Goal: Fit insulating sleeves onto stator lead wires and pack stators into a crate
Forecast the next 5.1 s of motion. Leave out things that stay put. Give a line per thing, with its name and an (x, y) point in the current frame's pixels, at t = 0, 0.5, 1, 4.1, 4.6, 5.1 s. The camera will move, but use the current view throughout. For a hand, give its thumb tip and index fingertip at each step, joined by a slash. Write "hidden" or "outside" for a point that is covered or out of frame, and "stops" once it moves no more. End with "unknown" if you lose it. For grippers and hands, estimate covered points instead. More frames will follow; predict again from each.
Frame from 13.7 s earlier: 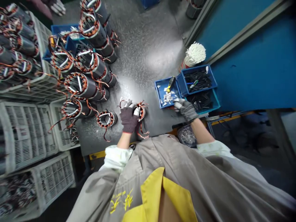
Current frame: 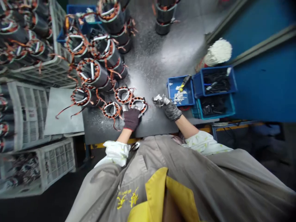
small cardboard square: hidden hidden hidden (112, 157) (140, 131) (137, 137)
black marker with green label: hidden (212, 83) (212, 83) hidden (155, 142) (171, 121)
left hand: (141, 114)/(142, 108) (181, 93)/(177, 95) (178, 92)/(180, 84) (118, 159)/(120, 161) (140, 136)/(136, 134) (152, 146)/(151, 146)

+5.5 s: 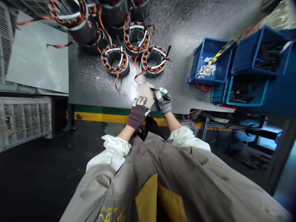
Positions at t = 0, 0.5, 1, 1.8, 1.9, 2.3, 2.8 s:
black marker with green label: (160, 93) (156, 95) (157, 95) (159, 100) (158, 100) (157, 103) (161, 99)
right hand: (154, 92)/(153, 91) (150, 94)/(149, 91) (152, 94)/(151, 93) (154, 99)/(152, 97) (154, 100)/(152, 98) (152, 101)/(151, 100) (156, 99)/(155, 98)

